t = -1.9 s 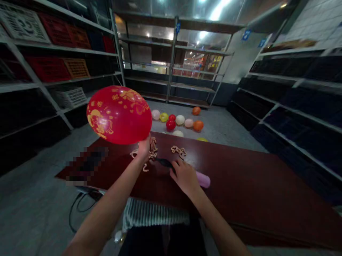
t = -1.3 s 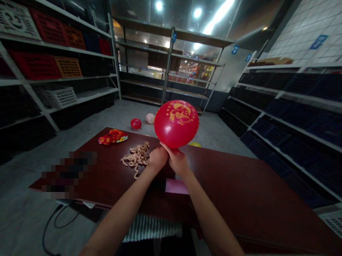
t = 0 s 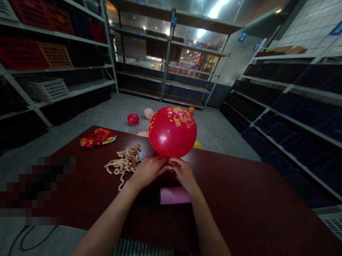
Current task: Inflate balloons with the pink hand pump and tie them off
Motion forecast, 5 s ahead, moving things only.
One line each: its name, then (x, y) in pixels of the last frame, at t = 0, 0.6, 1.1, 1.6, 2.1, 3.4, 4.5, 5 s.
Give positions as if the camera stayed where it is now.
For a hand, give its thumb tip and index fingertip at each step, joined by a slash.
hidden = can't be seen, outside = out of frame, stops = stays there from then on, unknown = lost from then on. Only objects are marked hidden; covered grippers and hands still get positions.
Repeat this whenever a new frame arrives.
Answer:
red balloon with gold print: (173, 132) (190, 129) (200, 133) (198, 133) (184, 133) (180, 138) (189, 132) (175, 120)
short beige string: hidden hidden (170, 162) (161, 144) (175, 157) (181, 158) (173, 158) (177, 159)
left hand: (170, 167)/(167, 164) (168, 157)/(169, 158) (169, 169)/(169, 168) (164, 142)/(161, 144) (175, 157)/(176, 156) (175, 163)/(182, 161) (173, 152)/(173, 151) (179, 169)/(182, 169)
right hand: (170, 161)/(166, 164) (179, 157)/(174, 156) (185, 153)/(182, 153) (183, 154)/(179, 154) (175, 159)/(170, 161) (182, 154)/(174, 156) (172, 159)/(168, 160) (184, 158)/(185, 164)

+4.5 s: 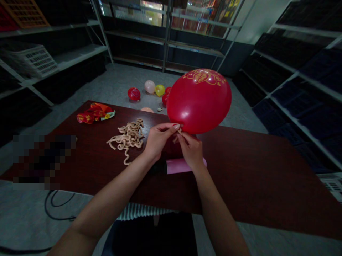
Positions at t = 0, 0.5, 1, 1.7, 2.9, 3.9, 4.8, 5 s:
red balloon with gold print: (199, 101) (182, 85) (190, 102) (185, 105) (183, 106) (180, 105) (184, 108) (186, 107)
short beige string: (178, 132) (183, 133) (187, 135) (177, 127) (180, 126) (183, 128) (178, 132) (177, 131)
left hand: (179, 126)/(179, 125) (185, 144)/(189, 144) (180, 136)/(185, 134) (173, 120)/(172, 125) (181, 128)/(175, 127) (180, 133)/(182, 127) (177, 131)/(178, 133) (176, 130)/(177, 131)
right hand: (177, 134)/(173, 135) (191, 133)/(192, 139) (189, 131)/(189, 142) (179, 136)/(177, 130) (177, 135)/(175, 136) (185, 129)/(183, 130) (182, 134)/(176, 133) (181, 134)/(176, 132)

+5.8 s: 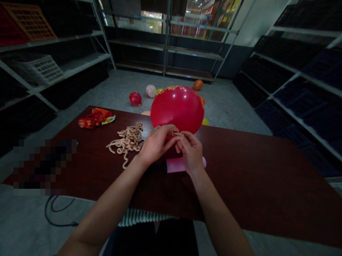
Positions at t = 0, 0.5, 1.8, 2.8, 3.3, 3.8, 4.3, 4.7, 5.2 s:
red balloon with gold print: (177, 110) (183, 113) (179, 111) (179, 112) (179, 112) (182, 112) (183, 107) (179, 107) (184, 107)
short beige string: (177, 134) (178, 135) (177, 134) (178, 135) (179, 137) (177, 136) (177, 136) (178, 137) (164, 133)
left hand: (178, 137)/(177, 130) (178, 134)/(176, 134) (175, 132)/(175, 133) (176, 135)/(177, 131) (178, 139)/(180, 136) (178, 134)/(174, 136) (177, 142)/(175, 142) (175, 138)/(181, 134) (158, 117)/(163, 127)
right hand: (179, 135)/(178, 135) (182, 137)/(178, 135) (181, 138)/(176, 134) (180, 136)/(179, 137) (180, 136)/(179, 137) (180, 136)/(180, 139) (182, 137)/(182, 140) (180, 137)/(179, 139) (168, 144)/(166, 148)

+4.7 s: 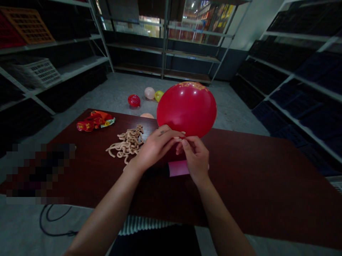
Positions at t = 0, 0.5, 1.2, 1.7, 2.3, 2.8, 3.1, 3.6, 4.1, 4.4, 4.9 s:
red balloon with gold print: (186, 110) (198, 110) (183, 107) (176, 84) (187, 108) stops
pink hand pump: (178, 168) (178, 168) (178, 168) (178, 168) (175, 170) (173, 168) (161, 173) (161, 170) (162, 169) (162, 168) (166, 171)
short beige string: (180, 139) (166, 135) (171, 127) hidden hidden hidden hidden hidden hidden hidden hidden
yellow balloon with brown print: hidden hidden hidden hidden hidden hidden hidden (112, 126) (116, 134) (114, 131) (118, 119)
left hand: (177, 140)/(184, 136) (160, 120)/(165, 130) (167, 121)/(172, 126) (171, 118)/(173, 107) (105, 144)/(108, 139) (111, 129)/(110, 122) (108, 128)/(108, 126) (110, 129)/(109, 127) (110, 127)/(111, 140) (120, 133)/(116, 138) (123, 119)/(124, 118)
right hand: (182, 140)/(181, 142) (170, 147)/(168, 152) (175, 144)/(171, 139) (173, 145)/(171, 146) (174, 175)/(171, 162) (163, 155)/(162, 159) (158, 151)/(153, 160) (159, 149)/(150, 158) (160, 148)/(149, 156) (159, 148)/(150, 156) (161, 148)/(151, 159)

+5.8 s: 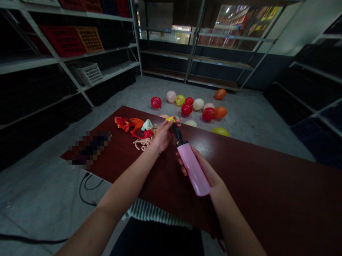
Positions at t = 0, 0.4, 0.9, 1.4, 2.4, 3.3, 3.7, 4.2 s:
pink hand pump: (192, 166) (194, 166) (191, 169) (179, 155) (202, 147) (203, 142) (189, 142) (196, 143)
yellow balloon with brown print: (170, 119) (174, 121) (165, 125) (148, 120) (166, 100) (120, 113) (139, 112) (132, 112)
left hand: (175, 120)/(176, 117) (180, 123)/(182, 123) (172, 116)/(179, 124) (156, 106)/(158, 127) (178, 108)/(182, 123) (135, 107)/(144, 120) (155, 110)/(163, 126) (147, 107)/(156, 124)
right hand: (189, 147)/(177, 155) (192, 145)/(179, 153) (187, 149)/(176, 157) (174, 168)/(176, 153) (206, 156)/(208, 145) (207, 149)/(209, 139) (193, 150)/(196, 139) (201, 149)/(203, 139)

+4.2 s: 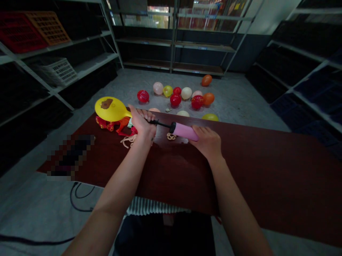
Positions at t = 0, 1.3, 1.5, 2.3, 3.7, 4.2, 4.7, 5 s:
pink hand pump: (185, 132) (186, 132) (196, 131) (182, 134) (181, 132) (195, 131) (184, 135) (179, 132)
yellow balloon with brown print: (111, 109) (109, 106) (102, 111) (121, 109) (119, 109) (93, 112) (113, 109) (116, 109)
left hand: (127, 101)/(141, 118) (130, 101)/(142, 117) (116, 100)/(131, 116) (141, 104)/(152, 121) (135, 102)/(149, 120) (112, 99)/(129, 116) (134, 103)/(148, 119) (136, 103)/(148, 119)
right hand: (192, 137)/(192, 127) (191, 136)/(195, 129) (200, 134)/(204, 127) (184, 139)/(190, 134) (185, 136)/(190, 131) (201, 135)/(205, 128) (189, 140)/(193, 135) (182, 137)/(187, 132)

